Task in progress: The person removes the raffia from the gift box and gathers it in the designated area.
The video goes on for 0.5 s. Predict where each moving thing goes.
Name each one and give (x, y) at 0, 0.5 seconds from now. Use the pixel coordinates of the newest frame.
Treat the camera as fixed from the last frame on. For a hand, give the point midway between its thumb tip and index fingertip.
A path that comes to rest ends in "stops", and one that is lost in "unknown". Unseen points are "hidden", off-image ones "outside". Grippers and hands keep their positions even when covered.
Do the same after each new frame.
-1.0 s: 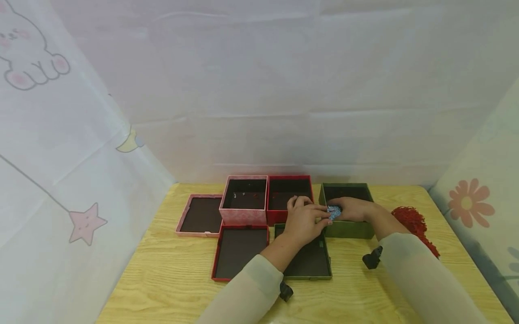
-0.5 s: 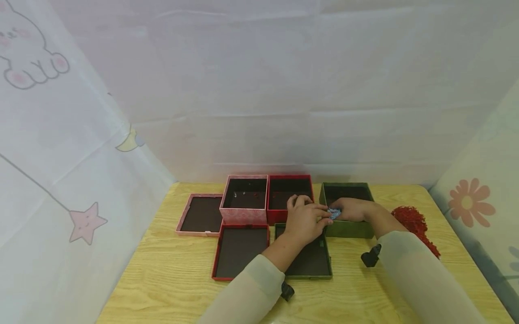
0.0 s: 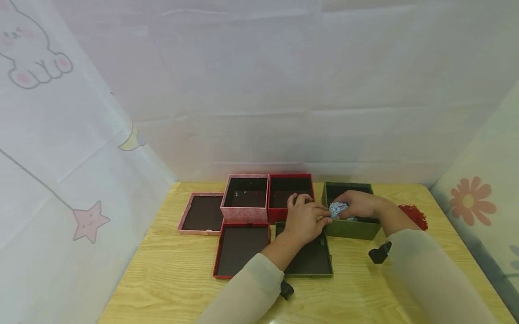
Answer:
right hand: (326, 215) (333, 204)

